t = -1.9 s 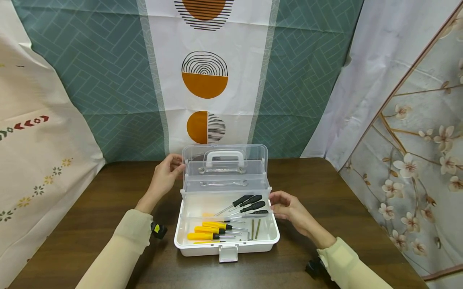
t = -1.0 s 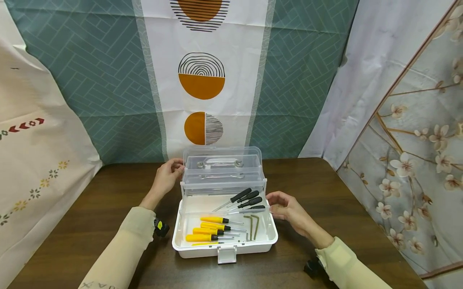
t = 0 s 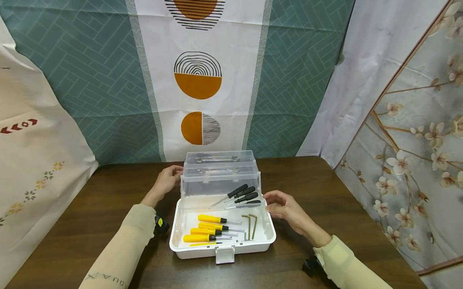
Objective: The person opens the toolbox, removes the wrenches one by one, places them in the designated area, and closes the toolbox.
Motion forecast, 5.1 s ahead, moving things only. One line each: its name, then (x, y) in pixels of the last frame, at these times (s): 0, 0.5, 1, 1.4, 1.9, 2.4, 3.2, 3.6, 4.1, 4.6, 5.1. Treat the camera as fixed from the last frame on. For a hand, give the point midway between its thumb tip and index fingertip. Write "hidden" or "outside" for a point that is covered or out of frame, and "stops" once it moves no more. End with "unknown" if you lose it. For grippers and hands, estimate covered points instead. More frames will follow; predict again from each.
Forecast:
left hand: (181, 171) (181, 176) (181, 171) (177, 165) (178, 147) (186, 142) (204, 145) (213, 149) (217, 151) (218, 155) (221, 158)

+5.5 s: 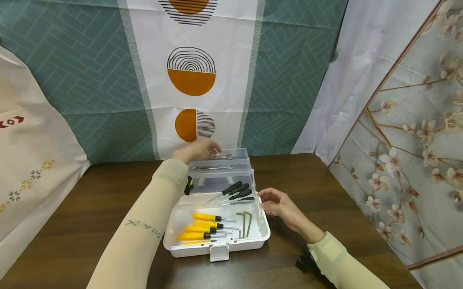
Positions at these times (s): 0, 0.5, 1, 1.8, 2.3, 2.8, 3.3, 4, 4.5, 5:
larger silver wrench: (215, 157) (215, 157) (214, 158) (216, 157) (215, 157) (214, 157) (213, 156) (213, 151) (208, 149) (207, 148)
left hand: (215, 155) (214, 156) (214, 155) (215, 154) (213, 155) (213, 156) (213, 155) (213, 151) (208, 148) (207, 149)

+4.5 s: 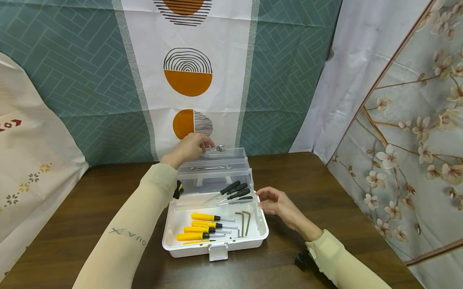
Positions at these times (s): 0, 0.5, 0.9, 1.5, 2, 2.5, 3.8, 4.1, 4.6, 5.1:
larger silver wrench: (205, 149) (204, 148) (200, 149) (186, 147) (170, 147) (155, 150) (141, 183) (140, 184) (142, 185) (142, 188)
left hand: (205, 148) (204, 149) (200, 149) (185, 148) (172, 148) (153, 152) (137, 186) stops

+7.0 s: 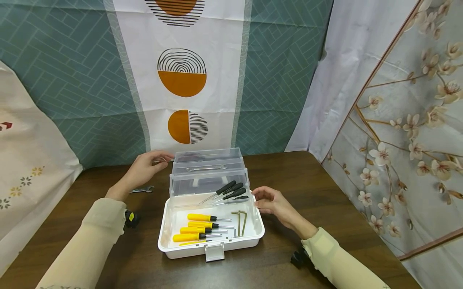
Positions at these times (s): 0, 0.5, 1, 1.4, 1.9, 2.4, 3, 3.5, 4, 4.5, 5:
left hand: (168, 160) (179, 157) (189, 159) (196, 162) (203, 164) (207, 167) stops

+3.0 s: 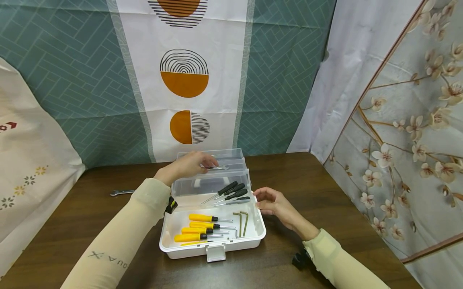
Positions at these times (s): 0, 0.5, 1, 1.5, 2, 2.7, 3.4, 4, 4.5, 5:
smaller silver wrench: (210, 169) (210, 169) (210, 169) (210, 170) (209, 169) (208, 166) (201, 159) (186, 157) (167, 161) (149, 170)
left hand: (210, 169) (208, 170) (208, 169) (207, 170) (207, 170) (205, 166) (194, 160) (181, 158) (164, 162) (145, 172)

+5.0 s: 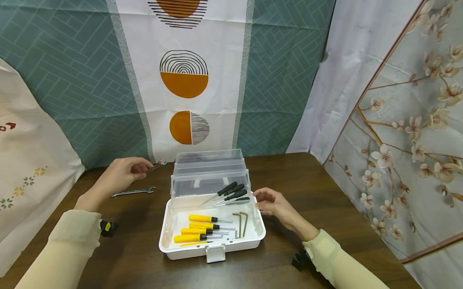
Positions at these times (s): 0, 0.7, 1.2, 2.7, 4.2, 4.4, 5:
smaller silver wrench: (148, 170) (142, 183) (135, 193) (131, 201) (130, 205) stops
left hand: (145, 172) (136, 186) (129, 196) (124, 203) (124, 206) (124, 206) (132, 201)

